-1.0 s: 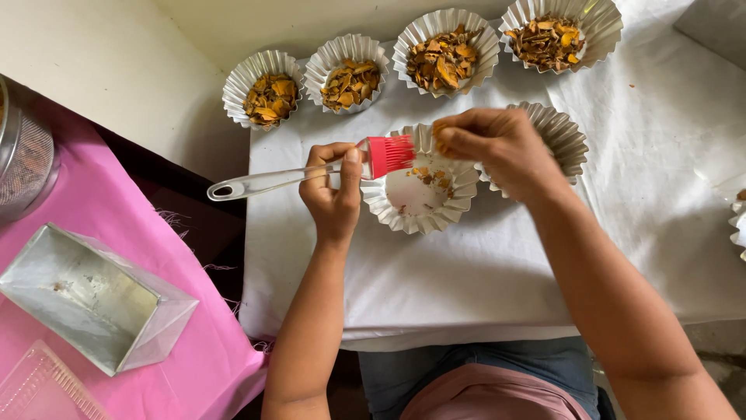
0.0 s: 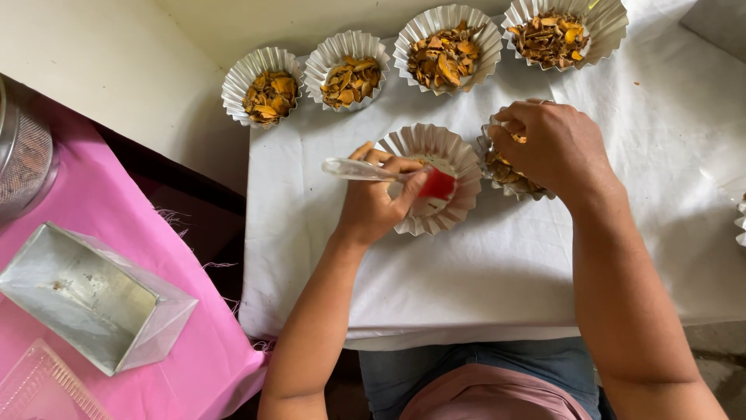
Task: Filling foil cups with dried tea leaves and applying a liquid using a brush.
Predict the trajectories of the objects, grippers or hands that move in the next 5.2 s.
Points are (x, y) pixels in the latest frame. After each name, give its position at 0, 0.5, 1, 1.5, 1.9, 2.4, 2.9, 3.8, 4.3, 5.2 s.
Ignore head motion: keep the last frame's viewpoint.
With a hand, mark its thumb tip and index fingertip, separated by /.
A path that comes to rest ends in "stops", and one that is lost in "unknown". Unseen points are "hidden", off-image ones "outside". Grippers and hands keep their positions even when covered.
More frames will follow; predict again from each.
red silicone brush with clear handle: (390, 175) (356, 168) (338, 166) (307, 166) (308, 165) (319, 173) (321, 165) (349, 162) (346, 163) (318, 164)
left hand: (425, 178)/(420, 171) (398, 166)/(392, 164) (383, 163)/(377, 162) (346, 146)/(344, 149) (349, 145)/(346, 148) (362, 154)/(361, 154) (360, 151)/(359, 149) (379, 156)/(375, 159) (378, 159)/(373, 164) (353, 147)/(351, 153)
right hand: (498, 128)/(505, 131) (497, 132)/(498, 127) (437, 154)/(428, 151) (396, 182)/(402, 164) (408, 177)/(407, 178) (420, 144)/(419, 138) (536, 132)/(530, 133) (438, 160)/(441, 151) (441, 155)/(444, 150) (422, 175)/(429, 177)

